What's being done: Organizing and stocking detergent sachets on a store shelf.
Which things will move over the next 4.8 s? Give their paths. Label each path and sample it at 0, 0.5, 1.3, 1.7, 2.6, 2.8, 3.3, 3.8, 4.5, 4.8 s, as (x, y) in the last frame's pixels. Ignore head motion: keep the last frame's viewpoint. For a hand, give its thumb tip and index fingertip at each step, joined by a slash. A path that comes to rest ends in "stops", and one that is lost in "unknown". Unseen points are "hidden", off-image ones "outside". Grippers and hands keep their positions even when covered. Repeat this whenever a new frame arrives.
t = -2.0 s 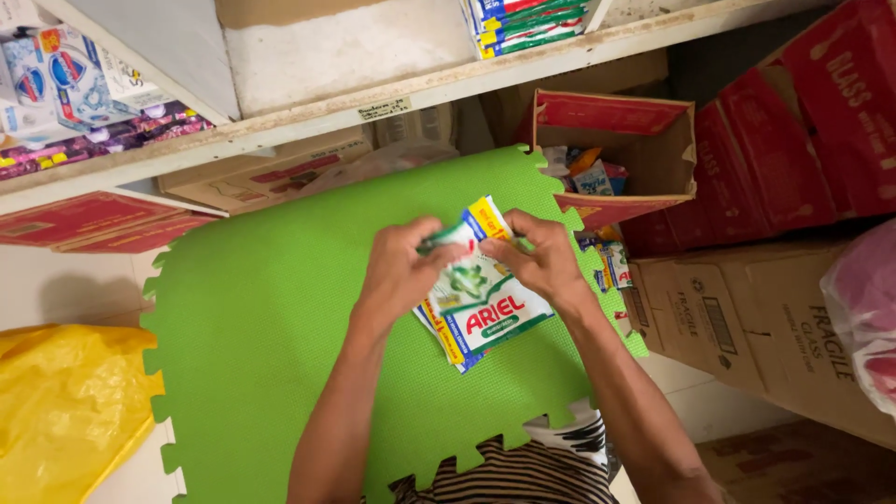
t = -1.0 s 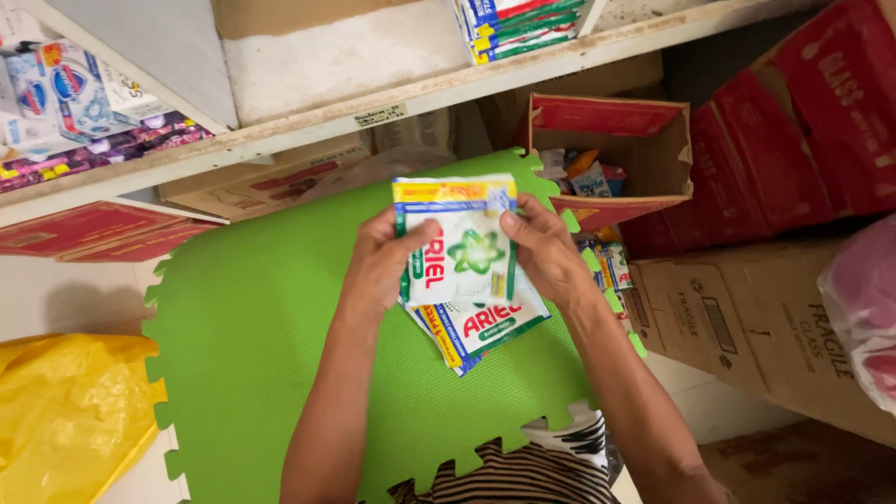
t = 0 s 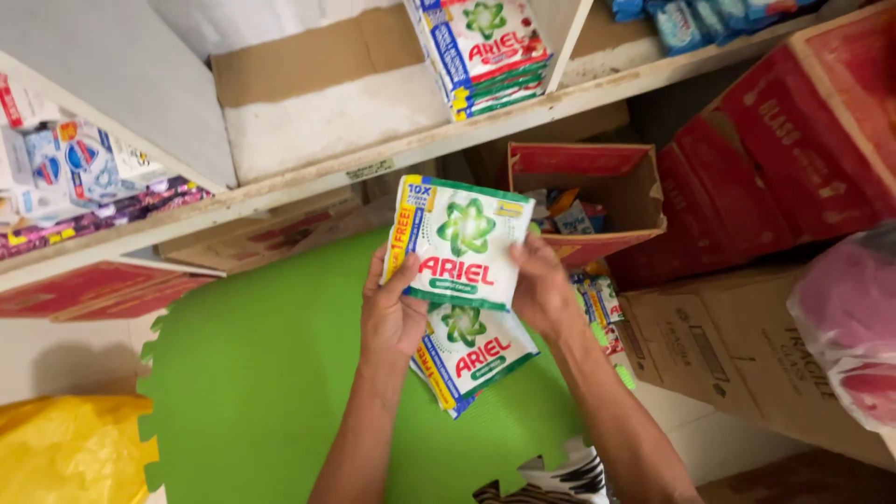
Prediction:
green and white Ariel sachet: (459, 244) (460, 241) (467, 246) (470, 254) (478, 263) (473, 263) (472, 201) (488, 64) (498, 65) (498, 65)
left hand: (413, 261)/(398, 242) (425, 249)/(424, 237) (436, 252)/(434, 240) (437, 268)/(436, 255) (459, 300)/(450, 274) (452, 294)/(443, 267) (448, 238)/(439, 210) (451, 98)/(426, 56) (451, 119)/(442, 88) (443, 235)/(438, 215)
right hand: (507, 247)/(494, 227) (512, 229)/(507, 229) (489, 242)/(487, 232) (515, 228)/(511, 222) (511, 268)/(501, 261) (506, 274)/(499, 269) (519, 222)/(527, 182) (528, 79)/(536, 40) (544, 97)/(548, 82) (513, 217)/(518, 219)

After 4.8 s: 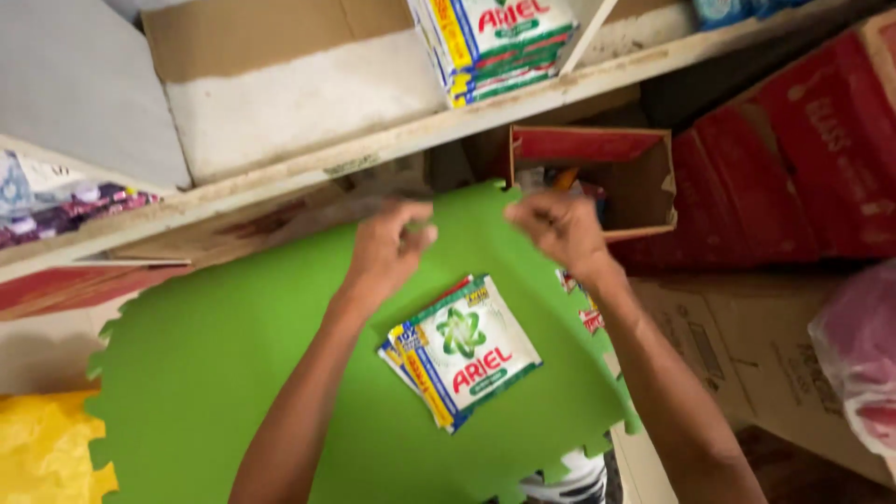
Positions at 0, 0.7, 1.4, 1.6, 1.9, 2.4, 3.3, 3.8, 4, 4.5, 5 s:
green and white Ariel sachet: (468, 349) (465, 341) (475, 346) (475, 332) (473, 332) (482, 330) (484, 326) (464, 309) (459, 312) (474, 298) (476, 308)
left hand: (432, 235)/(427, 212) (441, 380)/(425, 310) (445, 347)/(437, 315) (441, 330)/(432, 314) (455, 329)/(449, 313) (454, 316)/(441, 298) (459, 334)/(460, 330) (434, 315)/(436, 307) (456, 317)/(455, 304) (468, 316)/(467, 305) (464, 311)/(459, 298)
right hand: (511, 217)/(517, 219) (479, 338)/(476, 296) (495, 323)/(498, 306) (508, 310)/(506, 297) (499, 312)/(499, 300) (495, 329)/(494, 305) (484, 311)/(492, 299) (489, 318)/(495, 304) (483, 336)/(489, 324) (494, 311)/(505, 296) (486, 326)/(498, 302)

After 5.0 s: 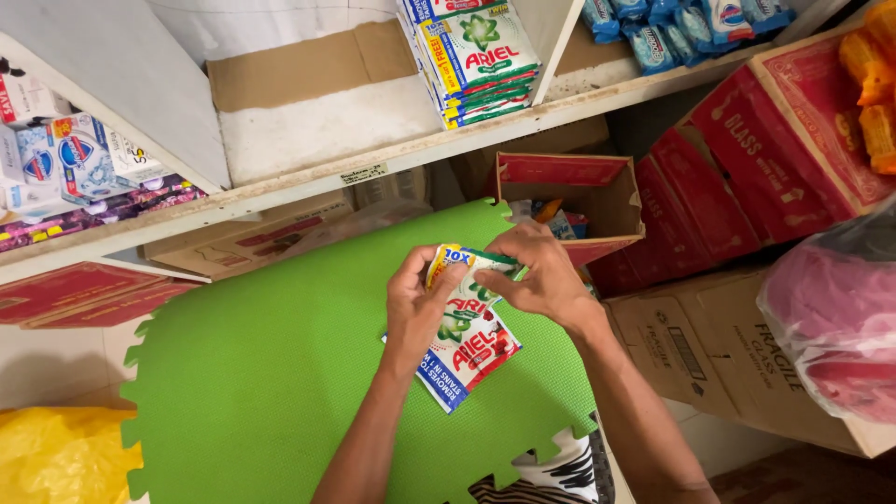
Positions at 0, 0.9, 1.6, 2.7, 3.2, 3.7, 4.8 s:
green and white Ariel sachet: (472, 280) (491, 247) (518, 236) (478, 233) (479, 229) (481, 228) (458, 261)
left hand: (461, 267)/(457, 258) (451, 253)/(449, 249) (482, 254)/(478, 254) (458, 222)/(452, 203) (446, 231)/(442, 223) (452, 245)/(450, 223) (427, 216)/(423, 214)
right hand: (480, 279)/(490, 260) (514, 240)/(509, 226) (505, 242)/(511, 219) (496, 256)/(488, 225) (490, 266)/(482, 243) (490, 259)/(485, 239) (504, 258)/(499, 244)

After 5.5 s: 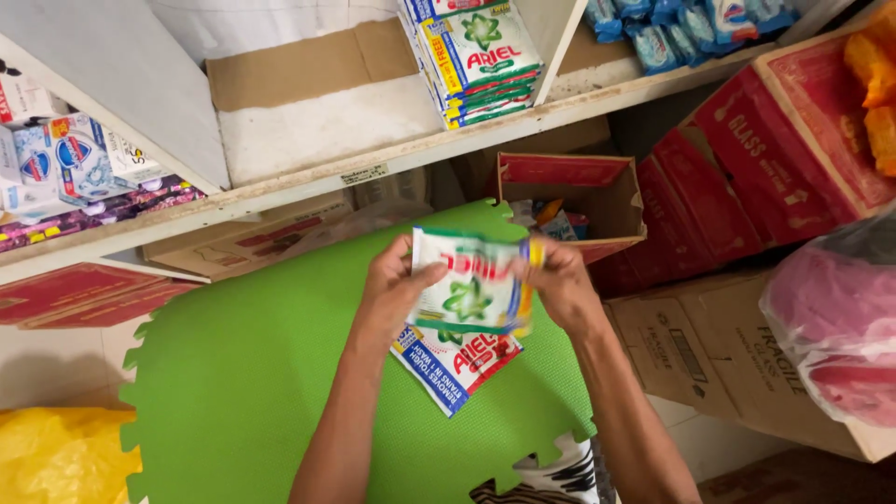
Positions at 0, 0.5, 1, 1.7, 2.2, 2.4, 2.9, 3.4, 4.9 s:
green and white Ariel sachet: (469, 283) (488, 258) (473, 166) (453, 26) (449, 26) (453, 29) (453, 29) (453, 29) hidden
red and white Ariel sachet: (455, 356) (455, 356) (455, 356) (455, 356) (455, 356) (455, 356) (455, 356) (455, 356) (476, 353)
left hand: (446, 267)/(442, 249) (444, 236)/(419, 205) (441, 178)/(435, 164) (418, 27)/(422, 26) (450, 52)/(437, 33) (452, 65)/(430, 36) (459, 69)/(429, 49) (455, 189)/(432, 150) (417, 321)/(418, 314)
right hand: (515, 265)/(513, 259) (505, 246)/(500, 231) (509, 149)/(502, 134) (482, 31)/outside (486, 38)/(480, 1) (463, 55)/(460, 19) (468, 58)/(467, 37) (484, 180)/(485, 177) (474, 306)/(470, 286)

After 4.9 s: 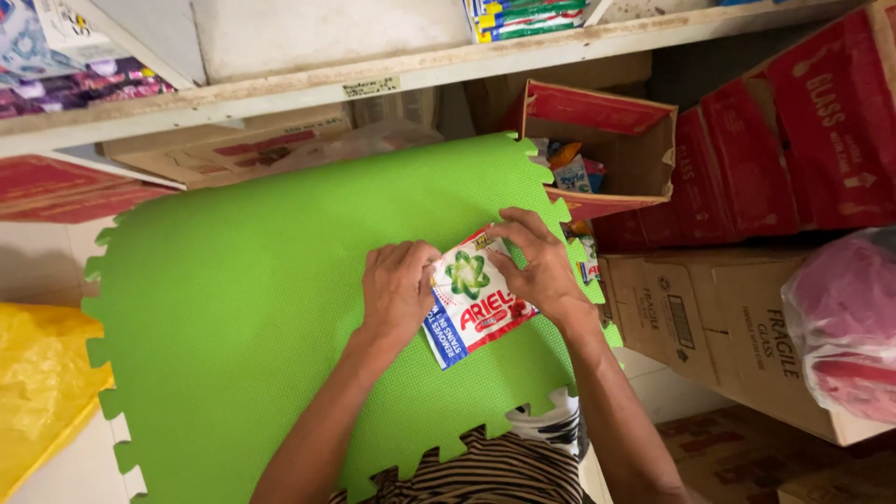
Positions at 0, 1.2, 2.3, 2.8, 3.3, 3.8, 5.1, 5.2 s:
red and white Ariel sachet: (472, 293) (493, 268) (469, 277) (481, 265) (478, 259) (477, 257) stops
left hand: (429, 265)/(432, 259) (439, 278)/(442, 264) (426, 292)/(447, 255) (467, 268)/(459, 258) (454, 243)/(451, 245) (455, 251)/(449, 245) (471, 237)/(464, 229) (471, 233)/(465, 227)
right hand: (493, 256)/(493, 233) (531, 267)/(535, 255) (521, 260)/(523, 251) (517, 246)/(517, 236) (493, 268)/(495, 258) (497, 249)/(499, 241) (492, 259)/(496, 244) (494, 260)/(497, 250)

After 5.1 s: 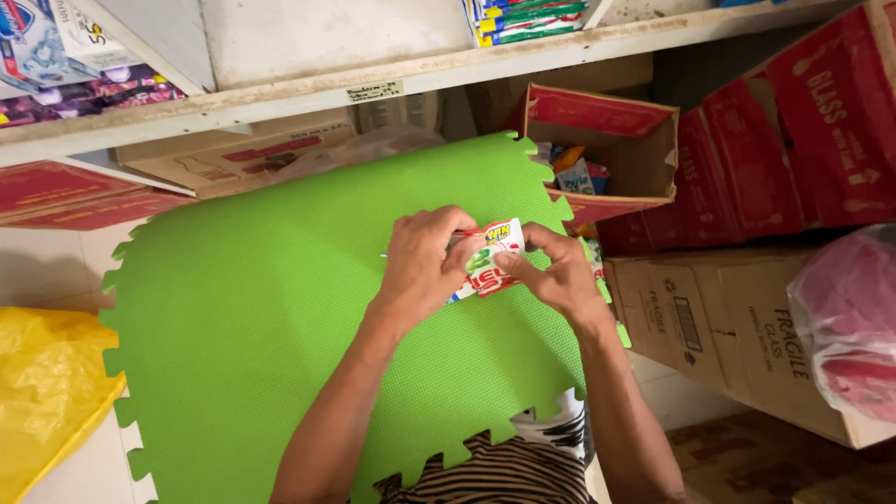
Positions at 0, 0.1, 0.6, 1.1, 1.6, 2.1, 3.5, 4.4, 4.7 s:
red and white Ariel sachet: (476, 263) (478, 264) (474, 267) (470, 270) (468, 268) (466, 251) (485, 248) (480, 228) (486, 221)
left hand: (478, 242)/(471, 234) (478, 238)/(472, 232) (473, 252)/(471, 229) (481, 252)/(471, 241) (481, 240)/(466, 237) (464, 235)/(455, 213) (473, 241)/(465, 210) (461, 244)/(452, 195) (466, 249)/(462, 190)
right hand: (499, 264)/(503, 249) (501, 264)/(504, 255) (504, 251)/(507, 248) (500, 251)/(504, 246) (494, 267)/(495, 256) (504, 264)/(500, 249) (531, 227)/(526, 223) (496, 270)/(495, 233) (491, 272)/(492, 245)

